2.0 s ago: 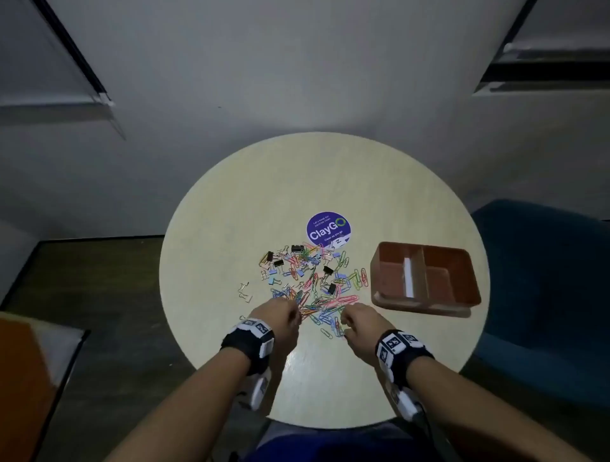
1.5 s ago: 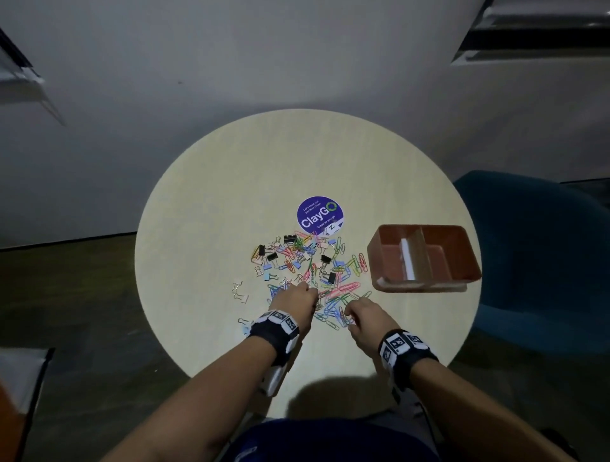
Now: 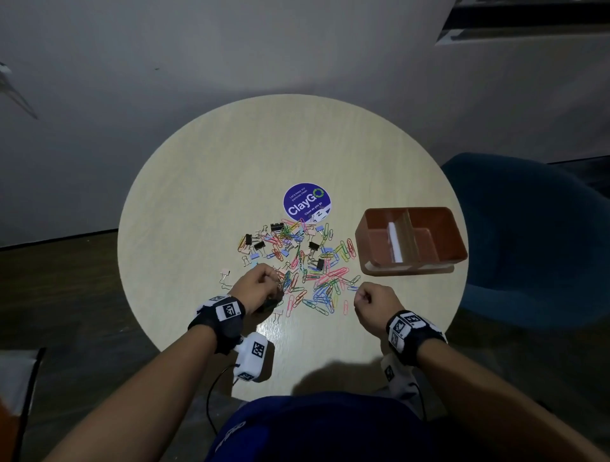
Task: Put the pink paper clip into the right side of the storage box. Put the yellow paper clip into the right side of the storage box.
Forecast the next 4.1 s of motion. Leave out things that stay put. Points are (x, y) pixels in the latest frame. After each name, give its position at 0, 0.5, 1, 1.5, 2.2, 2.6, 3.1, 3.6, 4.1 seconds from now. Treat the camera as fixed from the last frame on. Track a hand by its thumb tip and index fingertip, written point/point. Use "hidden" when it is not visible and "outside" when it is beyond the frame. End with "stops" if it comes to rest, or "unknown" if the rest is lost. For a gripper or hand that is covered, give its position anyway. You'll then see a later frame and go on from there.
pink paper clip: (345, 307) (346, 304) (372, 278) (401, 248) (460, 234) hidden hidden hidden hidden
small bunch of colored paper clips: (279, 281) (279, 290) (282, 287) (348, 247) hidden hidden (434, 259) stops
left hand: (272, 282)/(276, 281) (279, 295)/(281, 287) (284, 292)/(285, 289) (355, 248)/(363, 241) (439, 230)/(438, 221) (395, 225)/(397, 226) (275, 281)/(275, 286) (249, 293)/(254, 287) (255, 284)/(263, 281)
right hand: (363, 301)/(360, 307) (345, 308)/(352, 304) (358, 305)/(352, 307) (411, 246)/(402, 246) (477, 229)/(461, 230) (439, 221)/(432, 224) (340, 270)/(337, 275) (328, 307)/(328, 300) (327, 303)/(326, 296)

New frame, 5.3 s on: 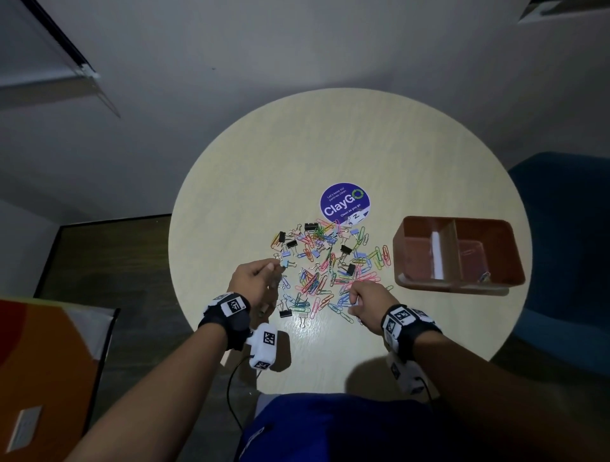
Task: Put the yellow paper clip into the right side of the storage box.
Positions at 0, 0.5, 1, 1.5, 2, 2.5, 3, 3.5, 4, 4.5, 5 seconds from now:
left hand: (272, 264)/(280, 263) (268, 270)/(276, 266) (273, 262)/(277, 265) (268, 254)/(276, 263) (274, 255)/(268, 274) (274, 282)/(276, 288) (282, 293)/(282, 297) (289, 293)/(286, 290) (293, 297)/(289, 291) (291, 302)/(286, 300) (291, 305)/(288, 310)
right hand: (352, 308)/(355, 303) (360, 297)/(353, 298) (368, 292)/(361, 294) (366, 296)/(362, 302) (371, 301)/(370, 301) (369, 309)/(378, 313) (374, 310)/(376, 310) (368, 308)/(368, 315) (361, 320)/(364, 317) (365, 321)/(366, 317) (367, 325)/(369, 326)

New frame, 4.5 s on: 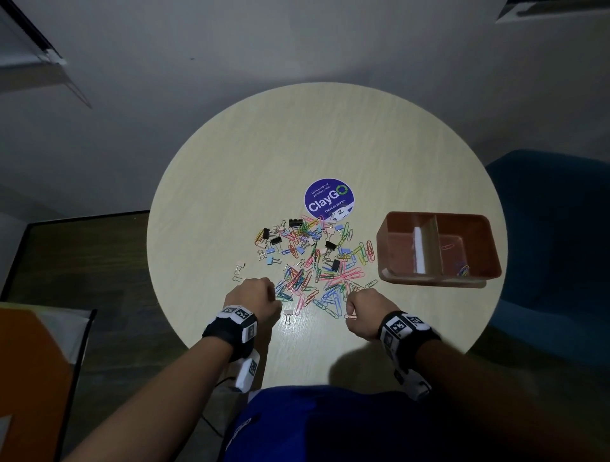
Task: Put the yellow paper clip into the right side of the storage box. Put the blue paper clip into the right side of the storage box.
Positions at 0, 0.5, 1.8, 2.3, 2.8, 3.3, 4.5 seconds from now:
yellow paper clip: (350, 316) (351, 318) hidden hidden (475, 252) hidden (442, 265)
left hand: (275, 299)/(271, 297) (276, 303)/(272, 308) (286, 291)/(278, 289) (391, 229)/(396, 235) (477, 233)/(476, 225) (425, 221)/(424, 225) (262, 282)/(267, 282)
right hand: (350, 316)/(351, 312) (352, 320)/(353, 321) (349, 300)/(341, 307) (434, 234)/(417, 233) (486, 247)/(472, 241) (452, 239)/(445, 241) (334, 310)/(339, 298)

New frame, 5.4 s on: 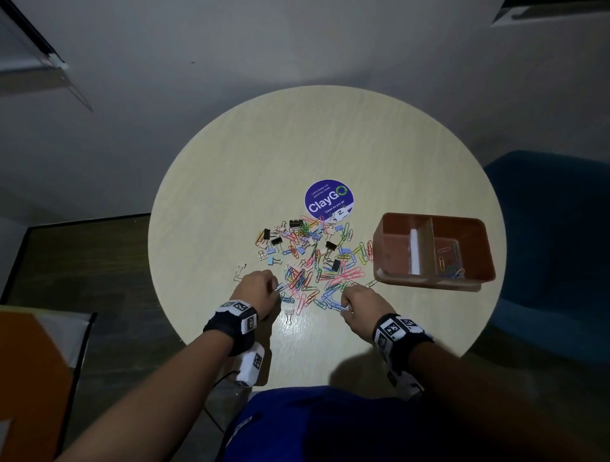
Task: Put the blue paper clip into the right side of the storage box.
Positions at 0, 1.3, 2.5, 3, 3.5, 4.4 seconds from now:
blue paper clip: (339, 307) (361, 299) hidden (342, 295) (427, 236) (470, 274)
few colored paper clips: hidden hidden (262, 290) (268, 274) (378, 238) hidden
left hand: (274, 290)/(273, 288) (278, 298)/(276, 296) (265, 290)/(269, 293) (272, 274)/(272, 285) (378, 241)/(379, 237) (418, 224)/(418, 229)
right hand: (344, 308)/(345, 307) (355, 303)/(353, 304) (340, 307)/(347, 310) (339, 306)/(332, 299) (415, 243)/(414, 240) (478, 236)/(464, 237)

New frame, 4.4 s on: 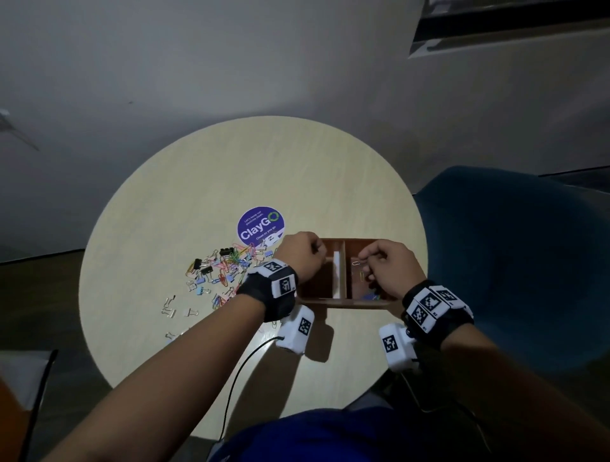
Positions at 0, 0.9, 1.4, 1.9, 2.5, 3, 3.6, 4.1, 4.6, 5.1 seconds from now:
green and mixed paper clips: hidden hidden (266, 315) (268, 322) hidden hidden (269, 337) (264, 330) (260, 322) (256, 314)
bunch of pink and mixed paper clips: hidden hidden (242, 311) (225, 307) hidden hidden hidden hidden hidden (210, 311)
left hand: (321, 250)/(322, 255) (250, 329)/(254, 314) (239, 311)/(239, 314) (219, 307)/(231, 309) (230, 317)/(233, 310) (229, 314)/(229, 312) (232, 316)/(229, 317) (237, 316)/(235, 315) (236, 322)/(238, 314) (209, 311)/(219, 308)
right hand: (376, 258)/(362, 260) (267, 326)/(275, 306) (273, 315)/(271, 317) (274, 313)/(269, 315) (276, 317)/(271, 320) (264, 341)/(272, 332) (269, 342)/(277, 340) (261, 328)/(263, 326) (263, 325)/(260, 323) (257, 331)/(261, 332)

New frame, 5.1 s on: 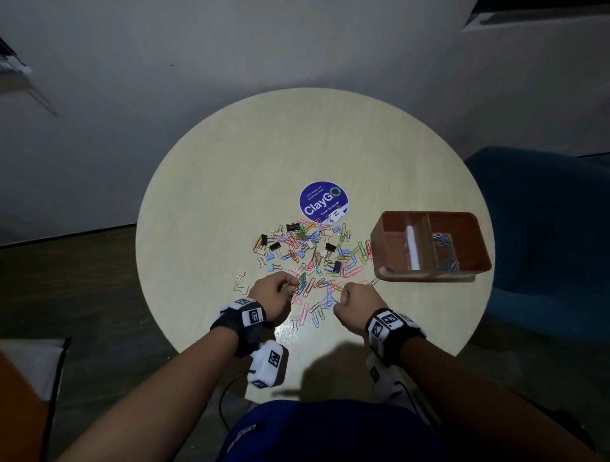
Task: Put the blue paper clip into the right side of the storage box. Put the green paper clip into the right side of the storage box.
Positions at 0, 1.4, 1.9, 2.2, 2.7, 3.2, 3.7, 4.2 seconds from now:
green and mixed paper clips: (338, 289) (333, 293) (336, 285) (345, 272) (461, 228) (460, 233) hidden hidden
bunch of pink and mixed paper clips: (289, 287) (304, 293) (296, 285) (319, 265) (439, 232) hidden hidden hidden
left hand: (288, 287)/(298, 284) (307, 300)/(300, 300) (298, 294)/(297, 292) (318, 270)/(325, 270) (432, 232)/(446, 231) (447, 229)/(459, 227) (336, 256)/(333, 263) (324, 283)/(325, 280)
right hand: (341, 305)/(346, 306) (329, 296)/(340, 298) (335, 291)/(342, 295) (345, 276)/(343, 280) (462, 225)/(453, 232) (486, 231)/(465, 231) (391, 262)/(385, 266) (370, 299)/(361, 300)

